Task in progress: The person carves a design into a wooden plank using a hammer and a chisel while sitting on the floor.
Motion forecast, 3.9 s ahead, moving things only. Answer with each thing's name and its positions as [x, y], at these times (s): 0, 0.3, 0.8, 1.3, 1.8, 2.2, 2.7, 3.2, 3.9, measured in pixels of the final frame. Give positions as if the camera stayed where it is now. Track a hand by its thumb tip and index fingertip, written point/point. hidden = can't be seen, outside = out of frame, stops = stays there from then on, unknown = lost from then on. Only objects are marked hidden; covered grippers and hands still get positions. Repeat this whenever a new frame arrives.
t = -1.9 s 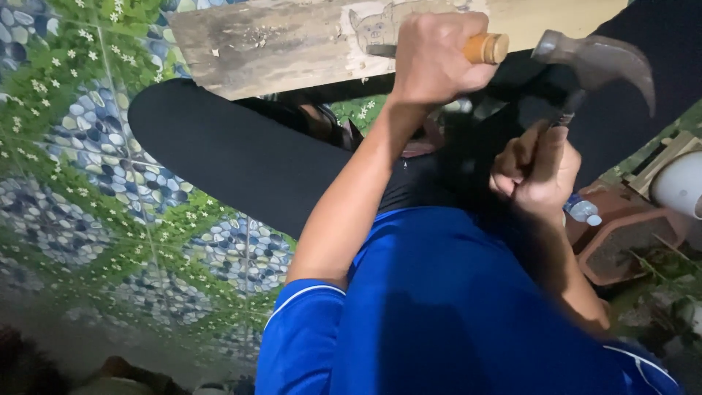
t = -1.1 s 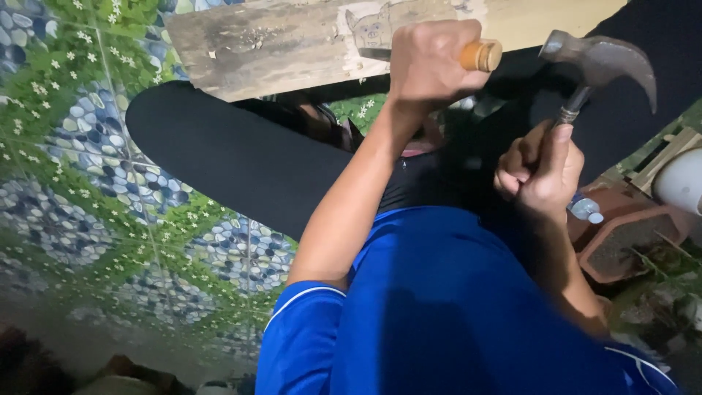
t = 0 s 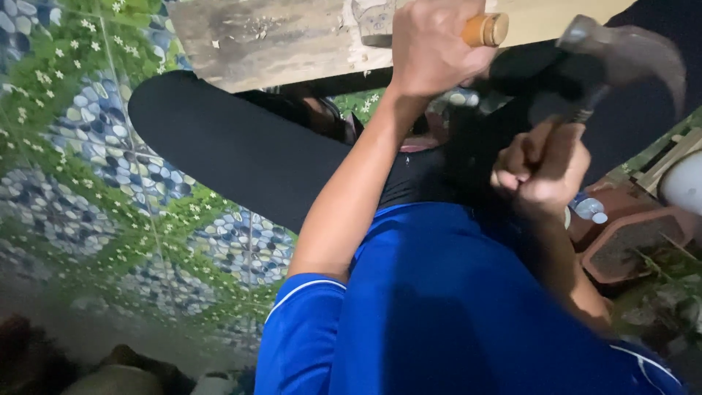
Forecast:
claw hammer: [585, 110] [592, 105] [591, 101] [551, 91] [536, 88] [604, 87] [589, 88] [577, 84] [541, 81]
wood-handled chisel: [439, 35] [435, 31] [430, 34] [432, 33] [430, 34] [434, 30] [435, 29] [425, 33] [415, 40]
left hand: [494, 34]/[465, 43] [486, 29]/[460, 38] [487, 28]/[465, 32] [485, 33]/[467, 35] [483, 33]/[466, 26] [477, 39]/[463, 29] [475, 33]/[461, 39] [471, 31]/[448, 44] [461, 37]/[449, 40]
right hand: [540, 146]/[523, 165] [549, 131]/[530, 152] [553, 120]/[543, 154] [549, 112]/[528, 145] [511, 111]/[520, 136] [562, 99]/[537, 135] [552, 107]/[527, 137] [555, 93]/[523, 134] [537, 87]/[508, 127]

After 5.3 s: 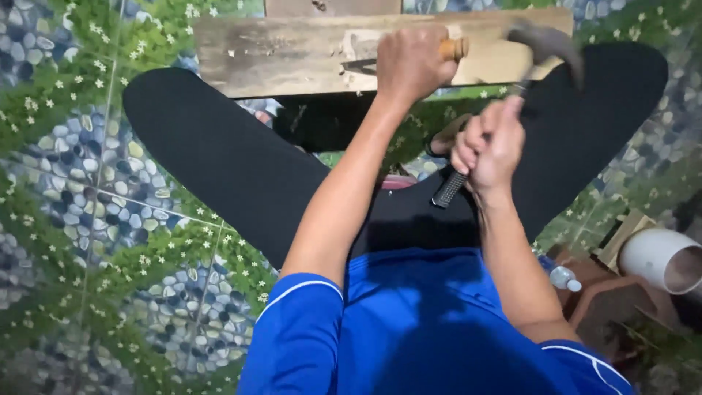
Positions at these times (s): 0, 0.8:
claw hammer: [516, 93] [488, 97]
left hand: [445, 55]/[429, 63] [436, 68]/[426, 67]
right hand: [512, 103]/[485, 133] [495, 100]/[474, 132]

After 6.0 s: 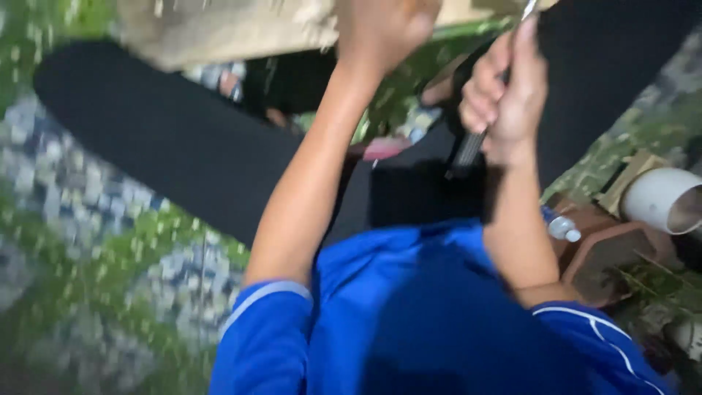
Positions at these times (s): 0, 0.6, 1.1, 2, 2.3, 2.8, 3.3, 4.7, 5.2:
claw hammer: [509, 66] [461, 120] [522, 160] [522, 161] [520, 163] [520, 159] [520, 156] [586, 87] [593, 73]
wood-handled chisel: hidden [363, 166] [354, 174] [419, 82] [408, 64] [418, 47] [416, 39] [424, 31] [424, 27]
right hand: [531, 25]/[500, 70] [458, 126]/[451, 155] [502, 178]/[502, 177] [518, 178]/[512, 180] [519, 180]/[511, 187] [522, 179]/[512, 182] [520, 181]/[513, 185] [570, 113]/[547, 122] [575, 98]/[551, 109]

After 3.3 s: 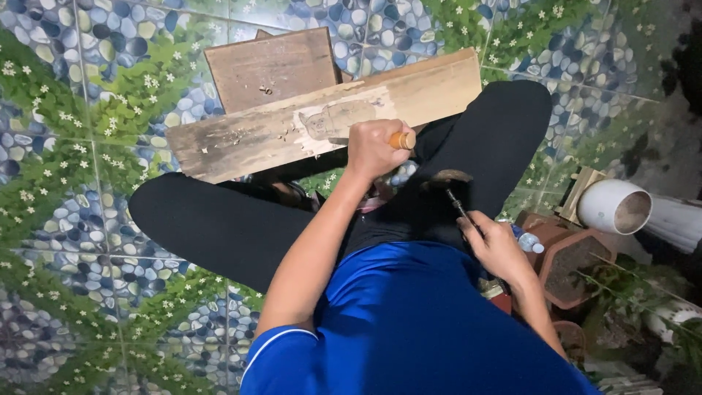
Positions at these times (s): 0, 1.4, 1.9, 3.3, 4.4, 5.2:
claw hammer: [461, 208] [478, 175] [479, 168] [481, 172] [456, 169] [449, 159]
left hand: [411, 143]/[404, 143] [416, 138]/[407, 138] [415, 133]/[406, 136] [413, 135]/[401, 138] [406, 131]/[394, 138] [403, 123]/[390, 136]
right hand: [463, 227]/[460, 229] [473, 191]/[460, 198] [473, 183]/[460, 190] [469, 191]/[450, 200] [452, 180]/[441, 197] [448, 171]/[437, 187]

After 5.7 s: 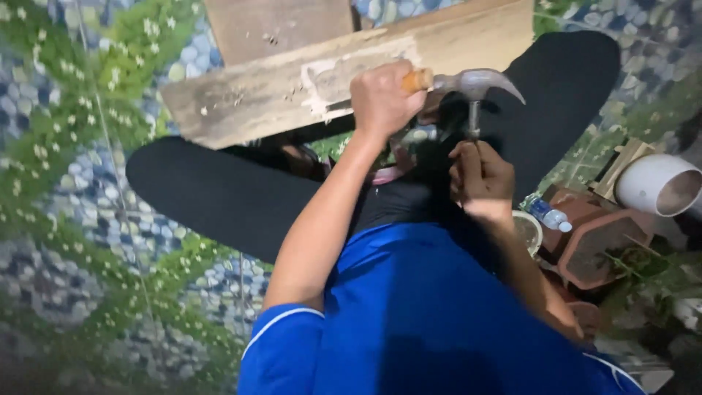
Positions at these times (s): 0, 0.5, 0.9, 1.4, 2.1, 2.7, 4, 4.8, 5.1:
claw hammer: [474, 129] [489, 124] [478, 120] [466, 114] [477, 119] [450, 122] [516, 135] [490, 144] [504, 137]
wood-handled chisel: [382, 93] [386, 90] [376, 90] [370, 86] [375, 86] [357, 92] [406, 91] stops
left hand: [424, 80]/[410, 93] [421, 85]/[412, 93] [418, 65]/[401, 89] [411, 67]/[398, 85] [410, 70]/[397, 83] [396, 77]/[387, 84] [443, 79]/[437, 94] [442, 77]/[434, 88] [446, 72]/[430, 90]
right hand: [472, 143]/[457, 159] [484, 138]/[466, 154] [471, 136]/[454, 150] [464, 130]/[447, 142] [476, 136]/[456, 139] [449, 135]/[435, 141] [507, 150]/[486, 156] [487, 159]/[470, 165] [496, 152]/[477, 159]

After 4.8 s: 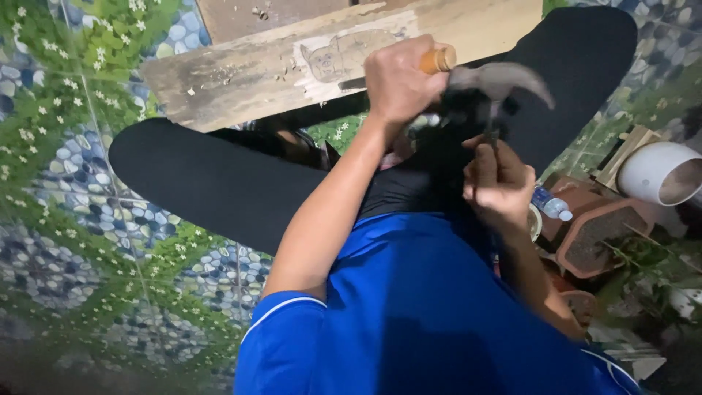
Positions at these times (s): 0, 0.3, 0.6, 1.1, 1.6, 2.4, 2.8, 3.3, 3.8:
claw hammer: [491, 129] [506, 122] [517, 116] [487, 122] [516, 120] [528, 113] [508, 116] [489, 114] [503, 109]
left hand: [441, 57]/[432, 70] [445, 52]/[429, 72] [443, 54]/[426, 67] [431, 66]/[428, 71] [445, 63]/[438, 76] [445, 50]/[426, 64] [439, 58]/[435, 66] [439, 54]/[425, 69] [428, 43]/[420, 57]
right hand: [487, 146]/[470, 152] [498, 138]/[477, 145] [497, 135]/[481, 137] [480, 138]/[459, 141] [505, 137]/[485, 141] [512, 133]/[491, 131] [497, 134]/[477, 135] [482, 131]/[464, 133] [489, 124]/[470, 124]

